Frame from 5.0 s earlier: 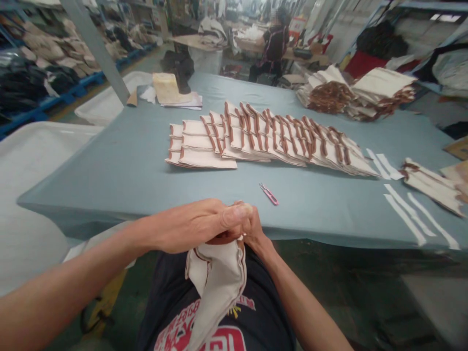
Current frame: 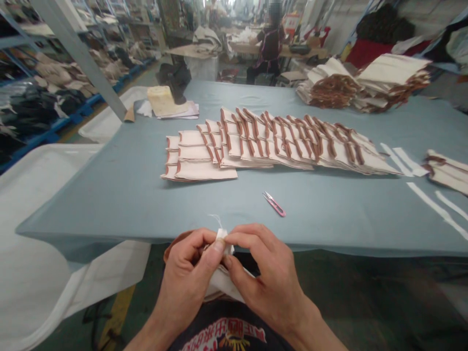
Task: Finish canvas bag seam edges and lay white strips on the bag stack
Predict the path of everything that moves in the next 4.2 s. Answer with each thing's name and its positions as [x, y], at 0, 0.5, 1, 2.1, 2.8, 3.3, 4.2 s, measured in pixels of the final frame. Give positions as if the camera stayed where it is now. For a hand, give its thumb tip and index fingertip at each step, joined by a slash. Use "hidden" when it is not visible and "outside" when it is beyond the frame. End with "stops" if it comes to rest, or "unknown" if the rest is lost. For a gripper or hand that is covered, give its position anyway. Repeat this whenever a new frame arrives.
cream canvas bag with brown trim: [219, 283] [216, 290] [228, 286] [213, 249] [204, 265] [207, 267] [212, 261]
white fabric strip: [224, 241] [228, 249] [243, 247] hidden [228, 247] [230, 249] [230, 241]
left hand: [224, 243]/[221, 259] [201, 239]/[227, 264] [231, 262]/[218, 244] [221, 223]/[224, 238] [213, 234]/[224, 242] [217, 234]/[221, 253] [217, 237]/[222, 242]
right hand: [228, 250]/[223, 242] [230, 257]/[226, 256] [248, 228]/[245, 251] unknown

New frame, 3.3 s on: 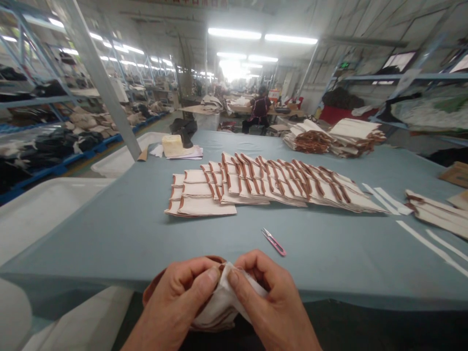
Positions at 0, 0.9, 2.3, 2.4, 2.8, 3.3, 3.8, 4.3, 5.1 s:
cream canvas bag with brown trim: [212, 307] [217, 301] [207, 327] [210, 337] [217, 337] outside outside outside outside
white fabric strip: [235, 285] [234, 278] [222, 337] [229, 341] outside outside outside outside outside
left hand: [223, 268]/[225, 293] [222, 273]/[227, 280] [213, 289]/[217, 299] [215, 294]/[220, 305] [211, 310]/[222, 319] [201, 307]/[216, 310] [201, 305]/[214, 300] [223, 315]/[198, 340] [221, 340]/outside
right hand: [228, 268]/[233, 284] [227, 269]/[231, 276] [221, 273]/[227, 288] [228, 268]/[231, 281] [225, 305]/[220, 294] [220, 316]/[236, 317] [224, 302]/[229, 307] [232, 316]/[233, 334] [216, 324]/[238, 344]

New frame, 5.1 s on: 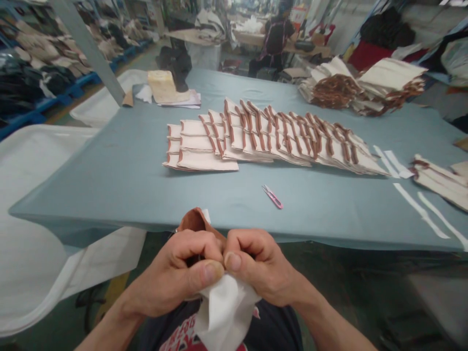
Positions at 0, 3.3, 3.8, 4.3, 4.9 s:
cream canvas bag with brown trim: [227, 297] [117, 241] outside hidden hidden
white fabric strip: [218, 307] [64, 254] hidden hidden hidden
cream canvas bag with brown trim: [173, 145] [173, 145] [173, 145] [169, 151] [147, 196]
left hand: [229, 272]/[202, 286] [174, 210]/[176, 217] outside [163, 162]/[165, 170] [126, 204]/[132, 212]

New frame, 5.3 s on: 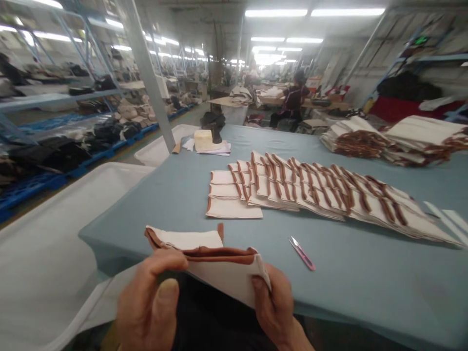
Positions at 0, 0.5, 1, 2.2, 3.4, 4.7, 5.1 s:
cream canvas bag with brown trim: [216, 265] [317, 348] outside outside [286, 332] [257, 333] [267, 343]
left hand: [184, 273]/[188, 267] [257, 320]/[265, 302] [272, 322]/[283, 305] [258, 339]/outside [276, 334]/outside [254, 327]/outside [259, 327]/outside

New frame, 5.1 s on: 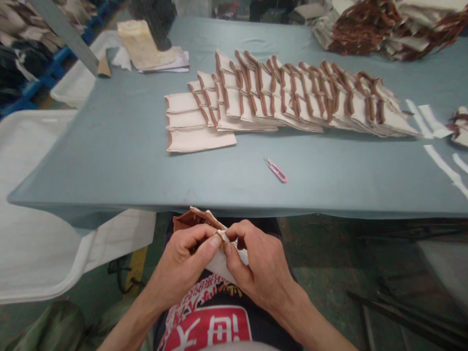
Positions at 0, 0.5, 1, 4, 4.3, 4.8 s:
cream canvas bag with brown trim: [219, 249] [221, 243] [213, 250] [309, 208] [275, 234] [202, 262]
white fabric strip: [448, 171] [448, 171] [448, 171] [447, 140] [344, 158] hidden
left hand: [220, 237]/[223, 255] [225, 241]/[216, 262] [212, 242]/[212, 259] [301, 178]/[282, 190] [265, 191]/[254, 195] [210, 229]/[212, 207]
right hand: [228, 242]/[226, 242] [231, 247]/[228, 247] [219, 250]/[224, 251] [364, 171]/[352, 176] [308, 195]/[301, 203] [223, 234]/[224, 244]

